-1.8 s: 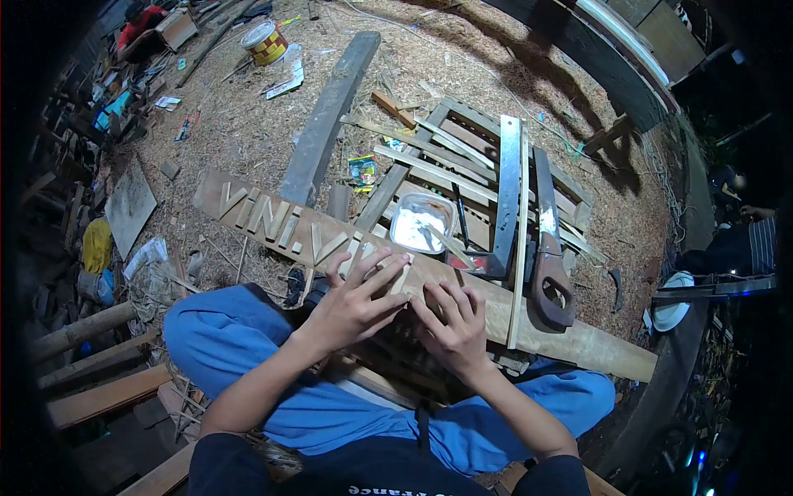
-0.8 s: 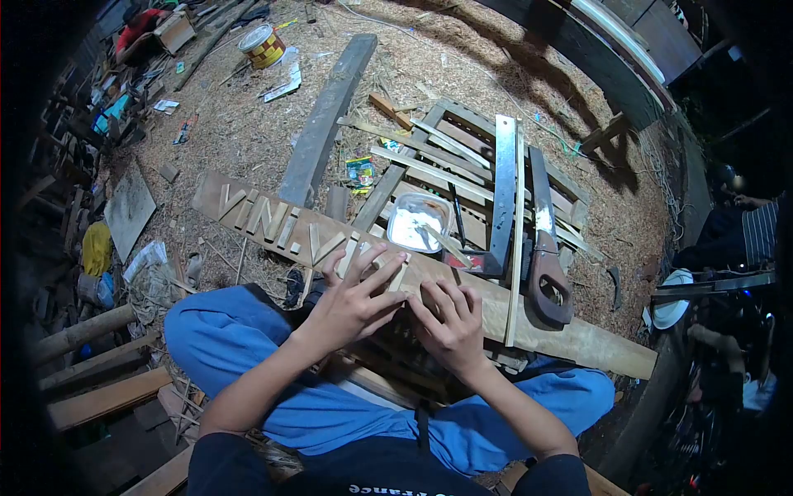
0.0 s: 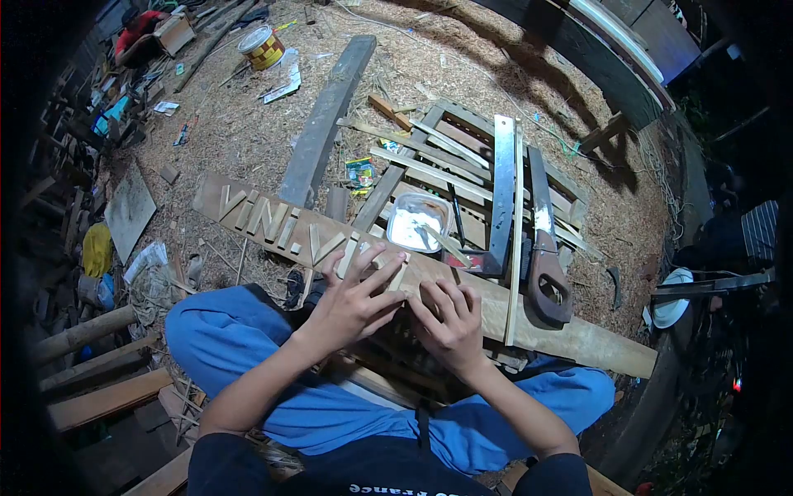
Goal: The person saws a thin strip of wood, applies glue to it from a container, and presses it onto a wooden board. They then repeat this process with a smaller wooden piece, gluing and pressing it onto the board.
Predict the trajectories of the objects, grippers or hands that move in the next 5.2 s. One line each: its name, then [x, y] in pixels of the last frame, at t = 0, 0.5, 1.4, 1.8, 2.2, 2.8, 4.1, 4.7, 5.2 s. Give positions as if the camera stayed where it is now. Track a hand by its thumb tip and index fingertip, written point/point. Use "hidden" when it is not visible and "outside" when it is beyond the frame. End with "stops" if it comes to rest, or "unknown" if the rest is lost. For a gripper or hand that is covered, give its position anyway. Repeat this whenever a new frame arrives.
small wooden piece: [408, 295] hidden hidden hidden hidden hidden [394, 273] stops
left hand: [391, 310]/[399, 294] [407, 309]/[414, 288] [437, 319]/[464, 284] [419, 309]/[461, 283] [411, 303]/[455, 268] [421, 303]/[452, 262] [377, 293]/[383, 266] stops
right hand: [421, 318]/[414, 293] [431, 315]/[439, 283] [455, 323]/[474, 294] [446, 319]/[465, 281] [438, 309]/[461, 279] [438, 304]/[462, 276] [417, 305]/[413, 274] [415, 301]/[397, 270] [415, 301]/[397, 269]

